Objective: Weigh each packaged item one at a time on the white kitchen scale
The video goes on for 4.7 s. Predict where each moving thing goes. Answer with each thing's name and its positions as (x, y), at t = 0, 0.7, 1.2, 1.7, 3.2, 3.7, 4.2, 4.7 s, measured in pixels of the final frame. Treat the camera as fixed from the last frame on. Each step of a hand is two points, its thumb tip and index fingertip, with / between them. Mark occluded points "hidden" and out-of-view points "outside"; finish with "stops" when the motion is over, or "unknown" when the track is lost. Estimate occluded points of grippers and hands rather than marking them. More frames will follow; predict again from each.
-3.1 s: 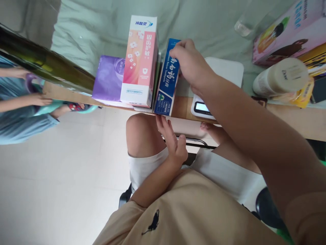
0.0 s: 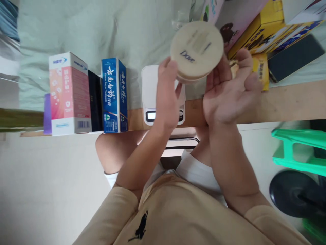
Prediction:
cream Dove jar: (196, 53) (161, 68) (158, 70) (158, 70) (157, 70) (163, 72) (92, 67) (20, 62)
left hand: (165, 57)/(179, 52) (129, 67)/(151, 72) (108, 86)/(118, 86) (122, 94)/(123, 81) (151, 92)/(142, 71) (154, 134)/(153, 141) (131, 161)/(127, 153) (101, 172)/(108, 155)
right hand: (242, 74)/(234, 53) (201, 78)/(196, 64) (221, 76)/(205, 78) (220, 78)/(207, 82) (160, 92)/(170, 38) (156, 96)/(148, 47) unknown

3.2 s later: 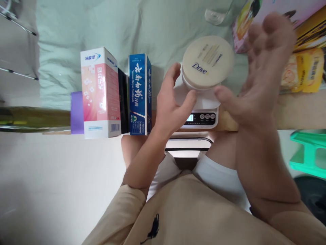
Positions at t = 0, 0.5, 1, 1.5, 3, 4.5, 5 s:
cream Dove jar: (206, 65) (204, 69) (123, 62) (46, 56) (76, 71) stops
brown cocoa snack packet: (248, 108) (248, 108) (248, 108) (248, 108) (248, 108) (197, 84) (200, 83)
left hand: (196, 91)/(181, 66) (198, 138)/(192, 145) (184, 170)/(171, 158) (157, 182)/(152, 160) (246, 163)/(253, 153) (206, 103)/(190, 73) (178, 115)/(175, 90)
right hand: (212, 92)/(243, 25) (192, 94)/(191, 38) unknown

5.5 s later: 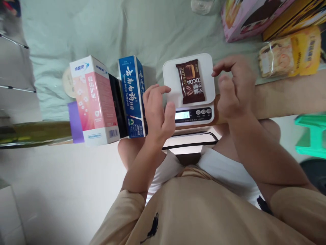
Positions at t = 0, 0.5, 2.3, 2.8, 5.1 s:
brown cocoa snack packet: (191, 81) (191, 83) (130, 98) stops
clear-wrapped pastry: (275, 59) (275, 59) hidden (277, 56) (195, 77)
left hand: (176, 107)/(175, 93) (196, 117)/(190, 90) (207, 180)/(216, 145) (261, 153)/(261, 138) (197, 101)/(188, 67)
right hand: (221, 76)/(209, 75) (207, 80)/(200, 81) (290, 73)/(243, 66) (267, 73)/(308, 40) (211, 97)/(201, 77)

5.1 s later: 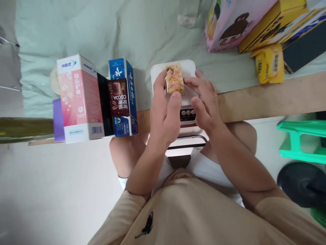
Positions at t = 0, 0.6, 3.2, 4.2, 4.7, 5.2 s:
clear-wrapped pastry: (174, 80) (63, 99) stops
yellow soap packet: (269, 64) (269, 64) (269, 64) (239, 98) (228, 93) (176, 82)
left hand: (175, 100)/(168, 71) (161, 91)/(151, 68) (88, 162)/(119, 145) (251, 127)/(237, 102) (267, 154)/(258, 107) (196, 114)/(188, 83)
right hand: (191, 99)/(183, 81) (270, 72)/(249, 65) (268, 115)/(271, 100) (237, 114)/(248, 96) unknown

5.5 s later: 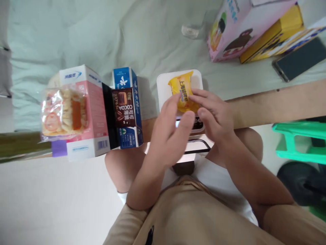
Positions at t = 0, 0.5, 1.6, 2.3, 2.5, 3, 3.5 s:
yellow soap packet: (184, 92) (189, 90) (192, 91) (192, 91) (184, 93) (184, 91) (172, 105)
left hand: (187, 113)/(187, 95) (183, 103)/(183, 92) (175, 111)/(163, 127) (160, 99)/(168, 115) (180, 99)/(180, 89) (202, 110)/(195, 95) (207, 146)/(199, 96)
right hand: (196, 109)/(185, 97) (199, 108)/(193, 96) (223, 104)/(209, 93) (211, 106)/(202, 95) (194, 111)/(191, 93) (190, 116)/(189, 93) (199, 136)/(190, 100)

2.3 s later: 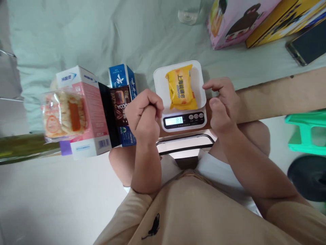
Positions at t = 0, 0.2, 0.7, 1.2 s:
yellow soap packet: (181, 88) (179, 89) (179, 86) (161, 101)
left hand: (154, 97)/(163, 114) (174, 96)/(175, 85) (197, 107)/(193, 90) (194, 149)/(191, 92)
right hand: (210, 101)/(201, 89) (192, 107)/(189, 87) (189, 113)/(186, 88) (193, 135)/(182, 97)

